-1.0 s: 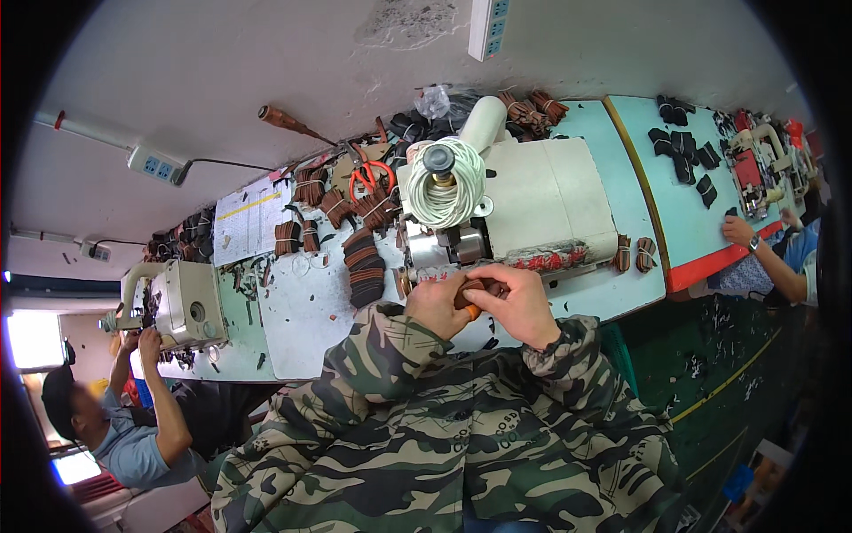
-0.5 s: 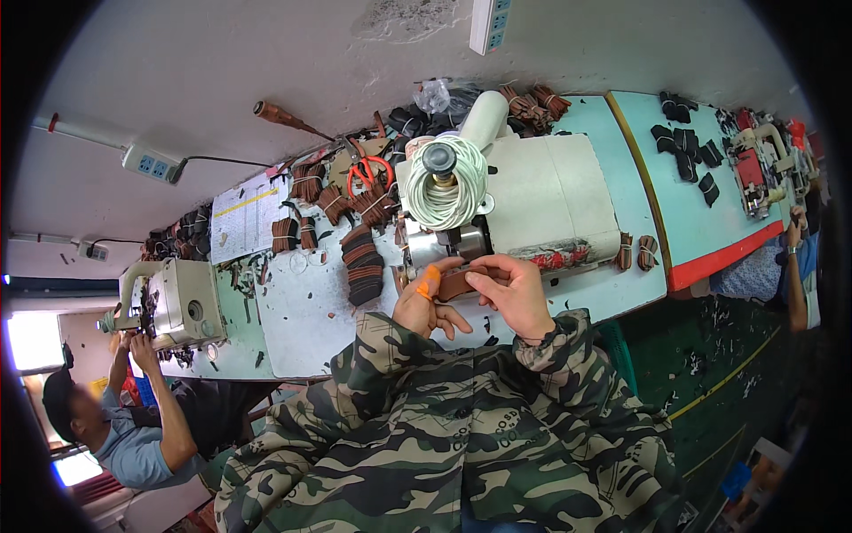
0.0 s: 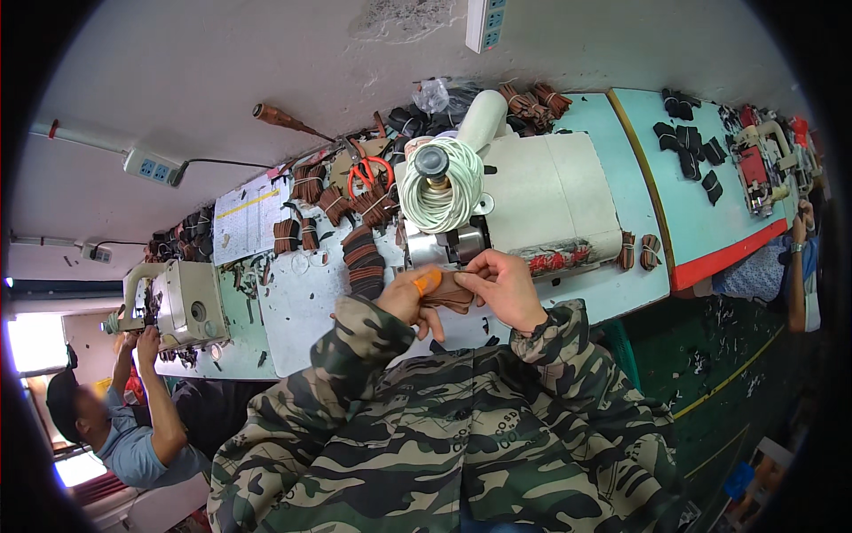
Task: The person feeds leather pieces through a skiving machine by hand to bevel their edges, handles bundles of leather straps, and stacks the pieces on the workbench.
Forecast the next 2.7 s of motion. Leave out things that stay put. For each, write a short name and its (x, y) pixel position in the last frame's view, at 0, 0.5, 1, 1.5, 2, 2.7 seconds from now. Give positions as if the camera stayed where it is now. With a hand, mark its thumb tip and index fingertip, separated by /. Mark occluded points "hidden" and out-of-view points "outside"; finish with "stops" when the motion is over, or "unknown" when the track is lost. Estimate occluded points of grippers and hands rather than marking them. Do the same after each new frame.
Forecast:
stack of brown leather pieces: (449, 293) (418, 273) (441, 273) (445, 288) (443, 273) (427, 270)
brown leather piece with dark stripe: (453, 281) (459, 247) (490, 230) (520, 213) stops
brown leather piece: hidden hidden hidden (456, 275) (462, 249) (470, 243)
left hand: (431, 269)/(452, 278) (410, 249)/(421, 260) (431, 249)/(444, 255) (431, 266)/(442, 280) (428, 249)/(443, 255) (416, 251)/(427, 258)
right hand: (459, 277)/(465, 273) (473, 248)/(479, 244) (474, 251)/(477, 242) (475, 273)/(476, 265) (469, 253)/(474, 243) (478, 253)/(476, 242)

